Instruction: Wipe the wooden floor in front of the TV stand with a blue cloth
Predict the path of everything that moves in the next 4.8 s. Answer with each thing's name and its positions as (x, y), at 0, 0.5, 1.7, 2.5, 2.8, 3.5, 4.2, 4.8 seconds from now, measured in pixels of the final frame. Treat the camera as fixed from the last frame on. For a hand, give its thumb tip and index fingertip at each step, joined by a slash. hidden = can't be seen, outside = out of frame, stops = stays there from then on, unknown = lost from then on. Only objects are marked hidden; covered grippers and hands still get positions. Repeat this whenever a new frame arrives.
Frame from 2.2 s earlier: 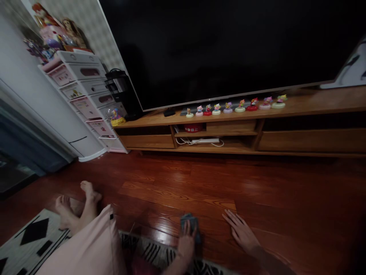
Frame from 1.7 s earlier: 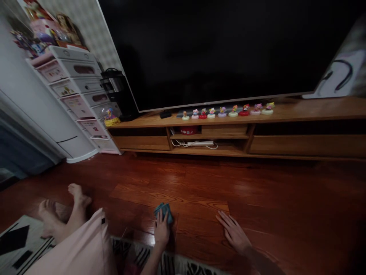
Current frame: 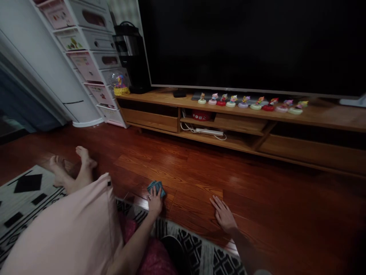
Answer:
folded blue cloth: (156, 190) (181, 195) (191, 189) (160, 189) (182, 205) (183, 209) (180, 208) (179, 199)
left hand: (160, 198)/(161, 188) (180, 206)/(185, 196) (196, 203)/(197, 190) (160, 197)/(163, 187) (185, 214)/(188, 205) (187, 217)/(188, 210) (181, 215)/(184, 208) (180, 207)/(184, 199)

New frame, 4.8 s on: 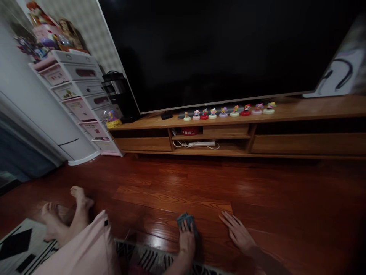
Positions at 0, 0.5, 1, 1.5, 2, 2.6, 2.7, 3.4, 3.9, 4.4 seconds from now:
folded blue cloth: (187, 225) (192, 218) (204, 244) (186, 219) (188, 218) (192, 231) (191, 227) (192, 222) (193, 218) (213, 243)
left hand: (189, 235)/(193, 223) (192, 230)/(196, 216) (211, 261)/(211, 245) (188, 231)/(192, 218) (190, 231)/(193, 216) (198, 246)/(199, 232) (197, 240)/(198, 227) (183, 256)/(185, 229) (181, 262)/(183, 236) (181, 264)/(182, 239)
right hand: (230, 229)/(219, 217) (230, 230)/(219, 216) (231, 231)/(218, 216) (232, 231)/(218, 216) (231, 231)/(218, 216) (231, 231)/(218, 216) (231, 231)/(218, 216) (219, 233)/(210, 215) (192, 234)/(186, 217) (213, 260)/(206, 238)

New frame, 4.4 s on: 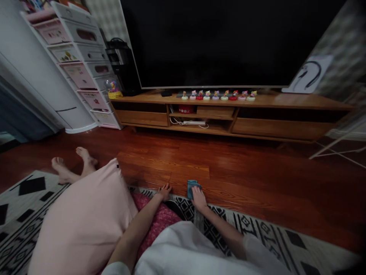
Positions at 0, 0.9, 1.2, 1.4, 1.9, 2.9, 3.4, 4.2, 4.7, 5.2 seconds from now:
folded blue cloth: (193, 189) (200, 185) (207, 177) (207, 192) (222, 185) (198, 187) (230, 181) (231, 184) (194, 188) (217, 185)
right hand: (192, 198)/(189, 187) (199, 194)/(195, 182) (202, 184)/(201, 173) (208, 201)/(203, 188) (212, 190)/(214, 181) (195, 195)/(192, 186) (219, 179)/(223, 173) (222, 185)/(225, 178) (193, 198)/(189, 190) (210, 189)/(212, 181)

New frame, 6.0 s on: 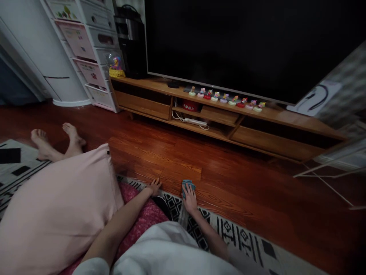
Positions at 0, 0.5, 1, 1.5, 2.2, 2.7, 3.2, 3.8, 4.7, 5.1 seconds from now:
folded blue cloth: (188, 189) (188, 174) (193, 187) (199, 195) (194, 187) (189, 173) (180, 184) (181, 187) (177, 186) (175, 174)
right hand: (183, 194)/(182, 185) (183, 177)/(184, 171) (188, 193)/(187, 184) (195, 200)/(193, 191) (188, 191)/(189, 183) (183, 177)/(184, 170) (176, 190)/(175, 182) (177, 194)/(174, 185) (173, 194)/(170, 184) (170, 180)/(169, 172)

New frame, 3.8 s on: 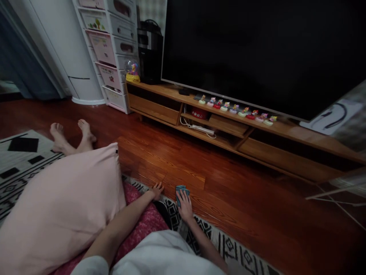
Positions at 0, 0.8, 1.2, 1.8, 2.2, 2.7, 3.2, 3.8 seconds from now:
folded blue cloth: (182, 195) (179, 192) (178, 180) (198, 180) (186, 197) (187, 177) (190, 193) (187, 198)
right hand: (178, 201)/(176, 191) (174, 201)/(172, 190) (173, 186)/(172, 178) (192, 182)/(194, 176) (181, 204)/(180, 194) (181, 180)/(182, 173) (184, 198)/(184, 189) (181, 205)/(181, 195)

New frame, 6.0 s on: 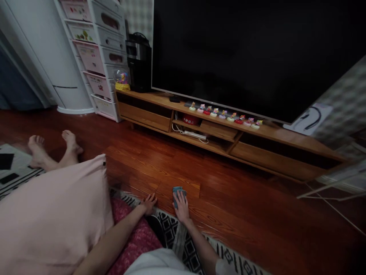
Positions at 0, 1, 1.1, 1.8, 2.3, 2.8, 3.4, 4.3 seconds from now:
folded blue cloth: (179, 196) (178, 202) (187, 196) (172, 202) (195, 182) (176, 201) (173, 207) (173, 208)
right hand: (175, 204)/(173, 194) (175, 212)/(172, 202) (184, 204)/(181, 195) (167, 212)/(164, 202) (189, 183)/(190, 178) (171, 209)/(169, 199) (168, 217)/(166, 206) (169, 220)/(166, 208)

